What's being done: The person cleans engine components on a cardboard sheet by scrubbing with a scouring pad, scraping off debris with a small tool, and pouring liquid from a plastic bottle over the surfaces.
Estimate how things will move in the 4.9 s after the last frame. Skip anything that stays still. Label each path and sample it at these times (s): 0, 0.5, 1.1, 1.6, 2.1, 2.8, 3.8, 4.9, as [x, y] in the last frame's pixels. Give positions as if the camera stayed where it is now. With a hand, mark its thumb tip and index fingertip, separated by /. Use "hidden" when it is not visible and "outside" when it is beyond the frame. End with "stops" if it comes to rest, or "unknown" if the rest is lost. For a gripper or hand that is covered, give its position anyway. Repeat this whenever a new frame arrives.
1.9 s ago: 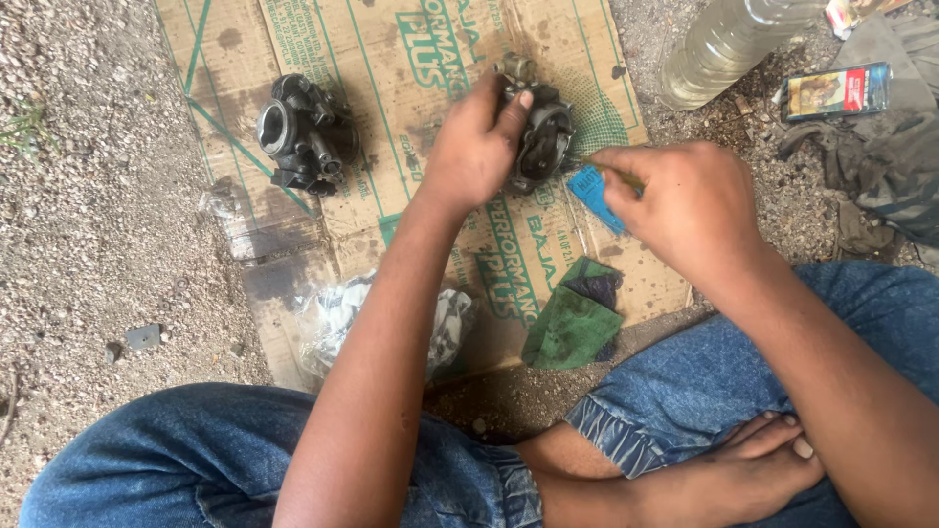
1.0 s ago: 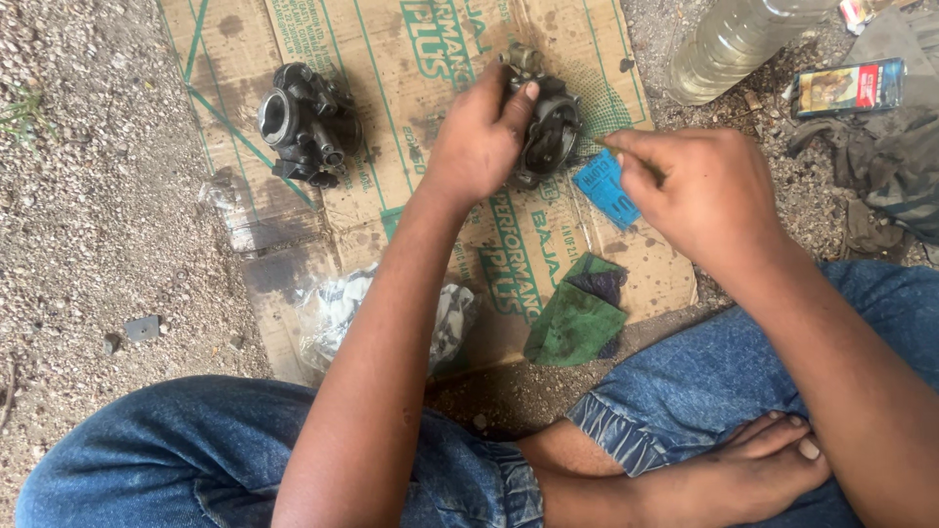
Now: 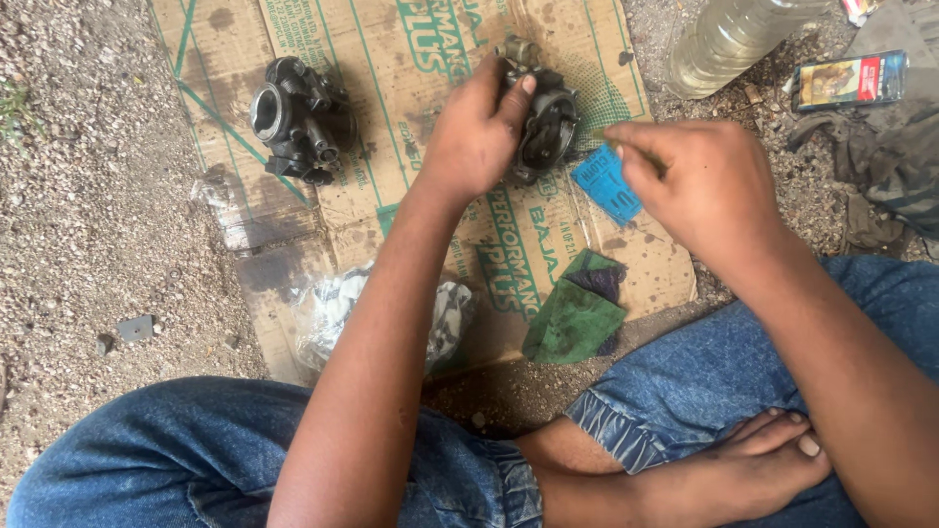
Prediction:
small yellow screwdriver: [603, 136] [604, 144] [628, 135] [601, 122] [599, 129] [593, 142] [590, 151] [589, 179]
right hand: [624, 147]/[606, 132] [624, 159]/[606, 139] [635, 150]/[615, 121] [625, 144]/[610, 129] [617, 152]/[602, 133] [608, 155]/[599, 133] [598, 166]/[590, 137] [609, 195]/[588, 172]

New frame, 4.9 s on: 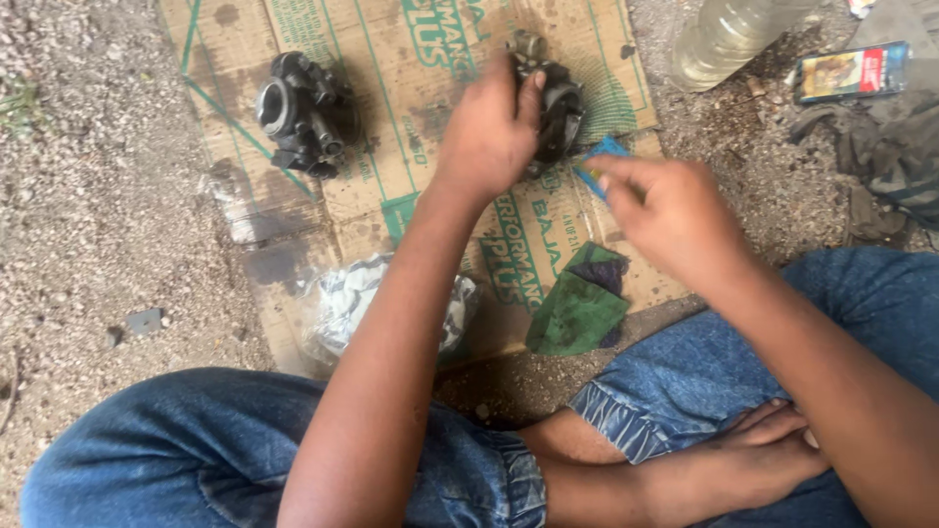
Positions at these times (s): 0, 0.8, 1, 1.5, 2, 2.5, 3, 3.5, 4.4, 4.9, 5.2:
round metal carburetor part with brass fitting: [552, 106] [553, 103] [553, 105] [545, 106] [548, 103] [544, 107] [560, 105] [560, 104] [561, 103] [556, 94] [567, 91]
small yellow screwdriver: [593, 172] [585, 179] [586, 179] [582, 181] [587, 174] [601, 154] [603, 140] [610, 124] [596, 139] [614, 120] [601, 153]
right hand: [612, 187]/[592, 164] [605, 196]/[585, 166] [603, 194]/[586, 166] [599, 202]/[582, 177] [607, 191]/[585, 165] [617, 164]/[597, 143] [620, 147]/[601, 129] [624, 133]/[609, 118] [614, 153]/[597, 133] [627, 132]/[613, 111] [617, 158]/[599, 145]

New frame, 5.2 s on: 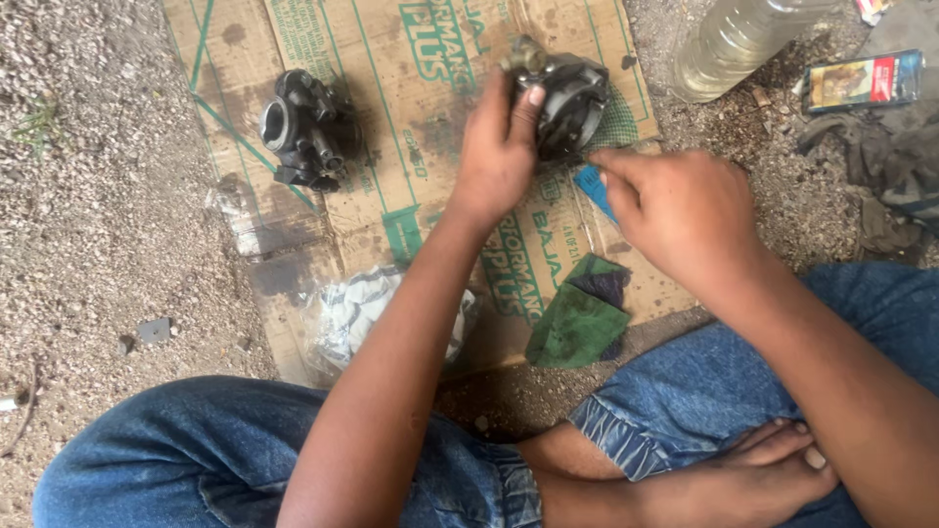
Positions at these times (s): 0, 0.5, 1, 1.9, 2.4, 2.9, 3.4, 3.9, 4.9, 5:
round metal carburetor part with brass fitting: [563, 103] [544, 82] [541, 92] [550, 82] [544, 92] [551, 98] [543, 90] [555, 95] stops
small yellow screwdriver: [596, 166] [583, 159] [600, 139] [599, 130] [602, 153] [575, 174] [567, 169] [574, 176] hidden hidden
left hand: [534, 91]/[509, 65] [516, 78]/[484, 44] [511, 87]/[507, 57] [538, 100]/[517, 68] [527, 104]/[510, 78] [539, 116]/[529, 94] [523, 107]/[513, 98] [538, 118]/[527, 101] stops
right hand: [612, 171]/[594, 157] [598, 166]/[580, 147] [611, 154]/[590, 134] [613, 144]/[598, 120] [613, 162]/[598, 146] [588, 195]/[569, 168] [583, 194]/[569, 167] [594, 199]/[578, 176] [602, 177]/[588, 146] [590, 188]/[574, 159]

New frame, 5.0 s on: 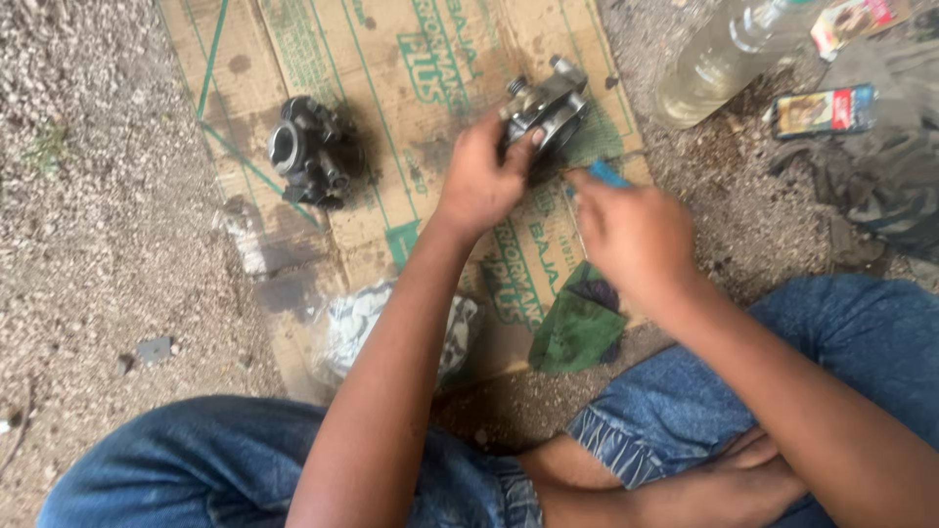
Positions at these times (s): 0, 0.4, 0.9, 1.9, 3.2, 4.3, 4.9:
small yellow screwdriver: hidden hidden [592, 161] [583, 175] [569, 176] [598, 172] [590, 180]
right hand: [585, 200]/[568, 174] [600, 187]/[590, 163] [607, 177]/[593, 152] [592, 184]/[573, 165] [581, 191]/[570, 164] [583, 178]/[581, 151] [582, 193]/[571, 168]

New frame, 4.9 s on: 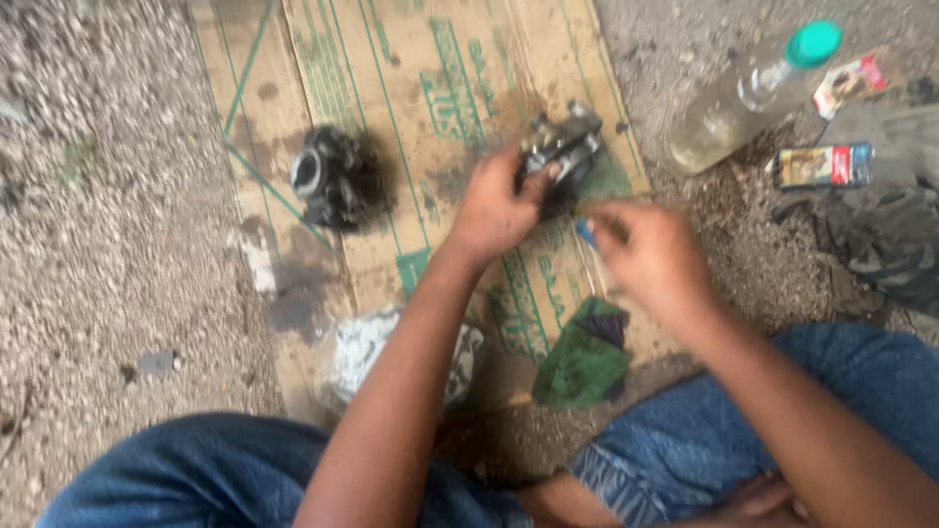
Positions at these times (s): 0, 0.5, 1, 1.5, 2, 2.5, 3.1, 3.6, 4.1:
small yellow screwdriver: [602, 217] hidden hidden hidden hidden hidden [593, 186] hidden hidden
left hand: [552, 168]/[542, 143] [550, 168]/[536, 155] [544, 165]/[528, 157] [551, 166]/[542, 141] [555, 166]/[542, 145] [552, 173]/[541, 139] [551, 172]/[542, 141] [553, 170]/[543, 137] [551, 175]/[543, 145]
right hand: [593, 229]/[583, 205] [602, 215]/[588, 191] [614, 217]/[594, 186] [602, 226]/[581, 193] [601, 233]/[582, 199] [606, 223]/[590, 191] [613, 211]/[596, 183] [600, 228]/[584, 200] [597, 238]/[581, 204]

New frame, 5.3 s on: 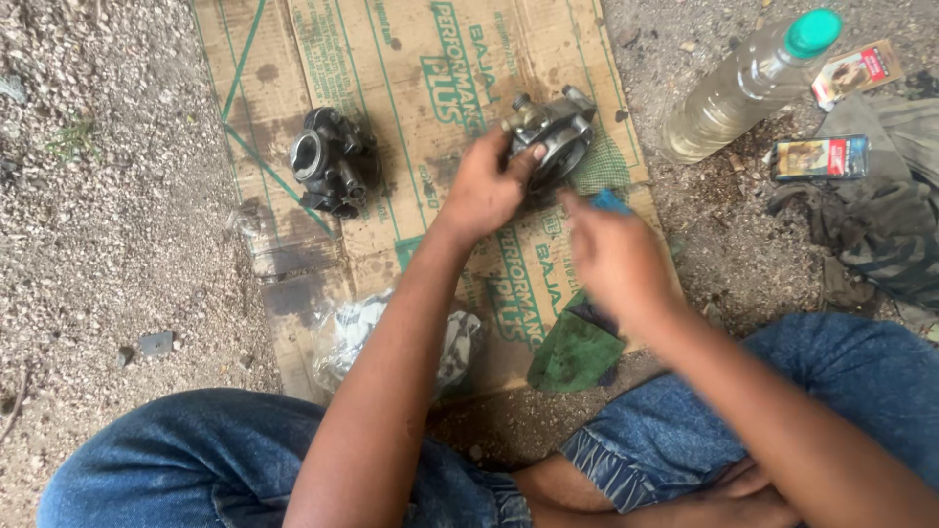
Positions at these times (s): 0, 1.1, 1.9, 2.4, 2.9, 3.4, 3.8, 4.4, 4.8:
round metal carburetor part with brass fitting: [553, 138] [552, 138] [553, 135] [562, 140] [566, 140] [539, 134] [594, 132] outside [681, 124]
small yellow screwdriver: hidden hidden hidden hidden hidden [616, 194] [581, 231] [548, 226] hidden
left hand: [537, 150]/[529, 140] [538, 151]/[522, 147] [539, 152]/[522, 149] [548, 155]/[530, 147] [549, 157]/[540, 139] [523, 137]/[510, 128] [571, 131]/[563, 136] [859, 177]/outside [627, 122]/[625, 119]
right hand: [576, 225]/[558, 189] [580, 223]/[565, 200] [595, 216]/[578, 184] [595, 211]/[578, 192] [573, 217]/[560, 185] [614, 213]/[602, 186] [588, 250]/[572, 226] [557, 261]/[540, 210] [556, 249]/[550, 234]

